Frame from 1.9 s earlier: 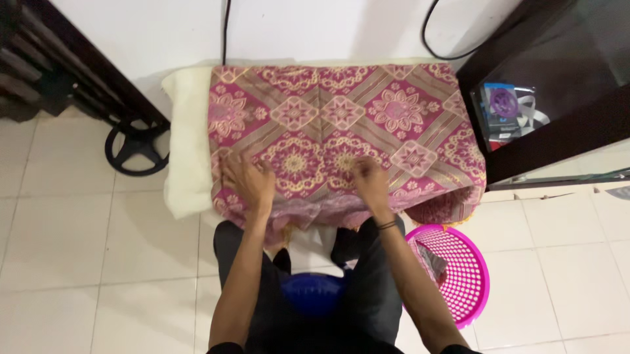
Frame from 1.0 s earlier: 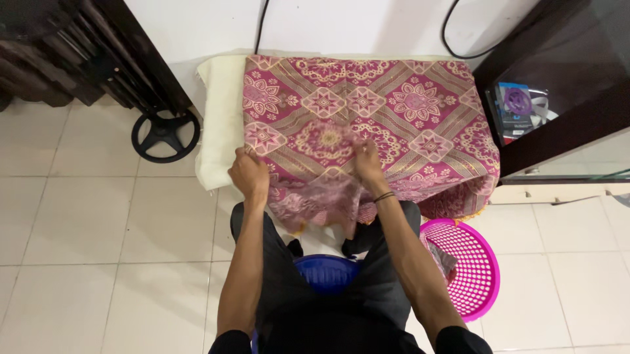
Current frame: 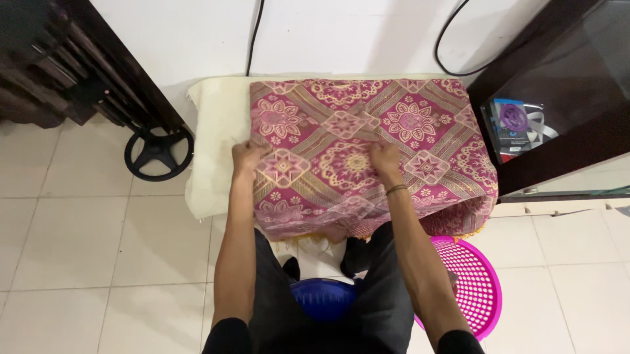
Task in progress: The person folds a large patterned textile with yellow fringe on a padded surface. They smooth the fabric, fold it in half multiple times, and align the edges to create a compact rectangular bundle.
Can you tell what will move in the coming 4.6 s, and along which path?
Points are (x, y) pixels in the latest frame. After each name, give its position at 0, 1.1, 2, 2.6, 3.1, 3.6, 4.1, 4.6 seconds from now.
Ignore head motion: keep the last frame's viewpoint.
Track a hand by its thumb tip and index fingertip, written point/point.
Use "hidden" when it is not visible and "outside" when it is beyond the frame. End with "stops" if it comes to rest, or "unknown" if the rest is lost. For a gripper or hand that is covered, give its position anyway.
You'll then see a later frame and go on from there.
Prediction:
magenta patterned textile with yellow fringe: (370, 157) (374, 152) (375, 149) stops
left hand: (268, 149)/(265, 145) (287, 102)/(257, 84) (274, 111)/(271, 110) (288, 113)/(289, 114) (289, 138)/(279, 134) (286, 133)/(279, 131) (294, 137)/(287, 144) (296, 127)/(291, 126)
right hand: (373, 144)/(370, 144) (411, 117)/(406, 119) (430, 112)/(427, 110) (419, 133)/(424, 131) (426, 137)/(430, 138) (435, 142)/(434, 135) (431, 154)/(438, 155) (418, 130)/(433, 120)

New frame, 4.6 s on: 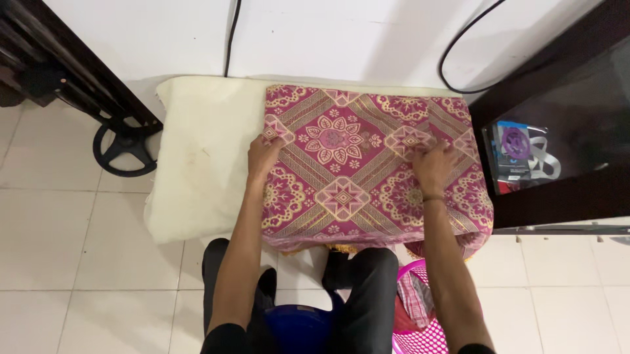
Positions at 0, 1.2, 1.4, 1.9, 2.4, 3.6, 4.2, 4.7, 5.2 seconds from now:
magenta patterned textile with yellow fringe: (374, 169) (387, 176) (388, 177) (385, 179) (382, 199) (341, 167) (332, 172) (315, 173) (317, 173)
left hand: (285, 139)/(279, 136) (317, 144)/(303, 115) (305, 151)/(306, 127) (307, 149)/(296, 142) (309, 193)/(297, 169) (261, 147)/(231, 132) (373, 136)/(367, 112) (410, 113)/(403, 87) (419, 92)/(424, 81)
right hand: (418, 149)/(435, 139) (386, 121)/(387, 109) (377, 128)/(383, 110) (393, 128)/(392, 107) (439, 133)/(450, 120) (377, 138)/(384, 133) (456, 114)/(462, 102) (434, 139)/(450, 136) (471, 120)/(469, 117)

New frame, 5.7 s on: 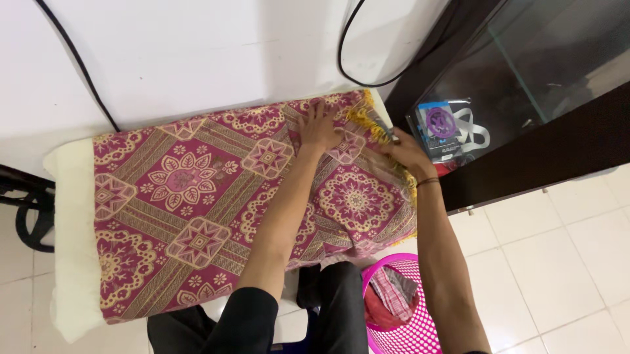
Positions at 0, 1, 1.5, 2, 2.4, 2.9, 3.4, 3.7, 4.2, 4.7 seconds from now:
magenta patterned textile with yellow fringe: (256, 202) (256, 202) (257, 207) (258, 204) (261, 199) (263, 199) (252, 202) (247, 201) (242, 204) (241, 203)
left hand: (343, 137)/(334, 105) (367, 145)/(350, 121) (349, 165)/(339, 142) (346, 247)/(358, 202) (323, 240)/(342, 210) (323, 254)/(335, 212) (366, 130)/(345, 115) (341, 116)/(337, 122) (360, 121)/(351, 102) (334, 106)/(330, 95)
right hand: (375, 149)/(377, 145) (382, 180)/(380, 170) (390, 187)/(396, 194) (397, 190)/(400, 192) (409, 190)/(411, 195) (404, 189)/(407, 186) (391, 196)/(397, 185) (389, 200)/(396, 189) (391, 193)/(391, 199) (391, 193)/(393, 195)

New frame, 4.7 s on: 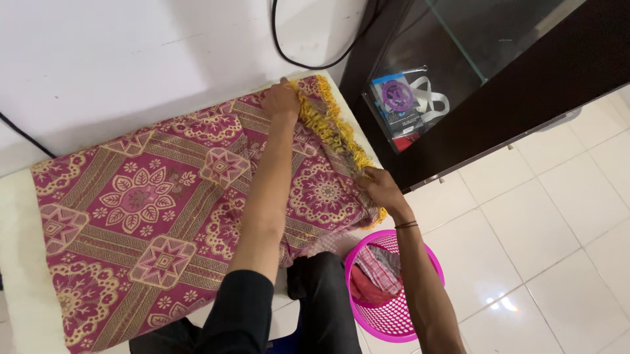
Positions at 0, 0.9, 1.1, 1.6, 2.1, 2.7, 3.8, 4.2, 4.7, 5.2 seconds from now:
magenta patterned textile with yellow fringe: (207, 208) (211, 208) (225, 202) (229, 197) (230, 200) (228, 201) (228, 199) (234, 201) stops
left hand: (289, 95)/(283, 84) (262, 94)/(256, 101) (253, 103)/(241, 111) (231, 124)/(208, 128) (226, 125)/(218, 116) (224, 117)/(212, 119) (275, 176)/(251, 165) (254, 173)/(239, 157) (269, 183)/(226, 167) (240, 153)/(227, 149)
right hand: (356, 175)/(359, 176) (343, 146)/(362, 146) (334, 137)/(357, 126) (321, 100)/(339, 92) (369, 107)/(369, 108) (323, 98)/(333, 94) (307, 148)/(313, 143) (275, 238)/(285, 218) (278, 243)/(294, 234) (298, 243)/(304, 228)

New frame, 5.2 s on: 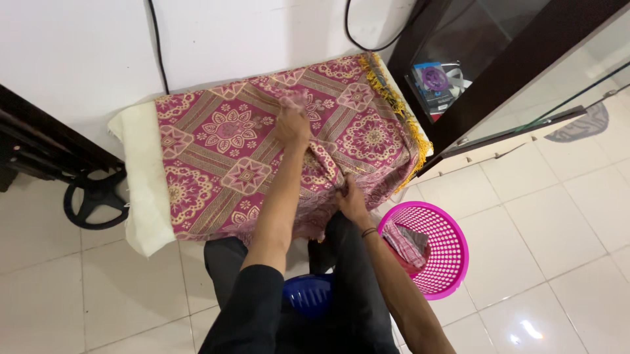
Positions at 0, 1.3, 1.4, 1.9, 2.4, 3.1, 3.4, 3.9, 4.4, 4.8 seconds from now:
magenta patterned textile with yellow fringe: (290, 149) (297, 148) (294, 144) (296, 148) (300, 152) (311, 138) (317, 143) (318, 138) (317, 130) (316, 129)
left hand: (300, 103)/(289, 102) (356, 77)/(354, 89) (356, 66)/(357, 78) (376, 85)/(378, 82) (349, 98)/(342, 78) (252, 91)/(235, 84) (221, 108)/(210, 101) (211, 107)/(204, 115) (214, 120)/(208, 122) (224, 117)/(215, 117)
right hand: (338, 190)/(344, 178) (386, 167)/(390, 178) (388, 162)/(389, 170) (403, 150)/(407, 151) (374, 115)/(388, 111) (392, 73)/(398, 76) (384, 84)/(394, 85) (381, 92)/(391, 91) (385, 101)/(398, 98) (244, 125)/(250, 109)

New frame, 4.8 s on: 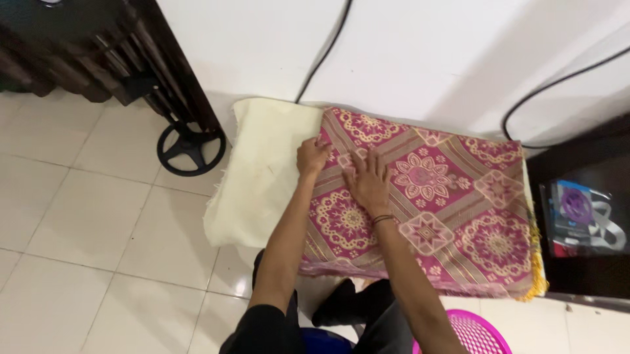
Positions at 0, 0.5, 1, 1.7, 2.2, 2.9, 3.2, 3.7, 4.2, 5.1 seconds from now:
magenta patterned textile with yellow fringe: (418, 202) (414, 204) (418, 202) (410, 220) (406, 209) (400, 204) (398, 205) (393, 206) (425, 223) (425, 216)
left hand: (333, 147)/(324, 142) (331, 140)/(322, 141) (310, 187)/(308, 198) (311, 214)/(296, 201) (470, 260)/(478, 246) (513, 237)/(516, 238) (520, 257)/(527, 237) (491, 230)/(492, 206) (383, 222)/(381, 198) (380, 221)/(376, 197)
right hand: (351, 166)/(362, 151) (369, 148)/(375, 130) (318, 226)/(327, 205) (421, 270)/(444, 252) (486, 288)/(519, 290) (525, 294)/(511, 297) (512, 290)/(495, 291) (519, 295)/(519, 296) (379, 249)/(384, 225) (399, 233)/(405, 215)

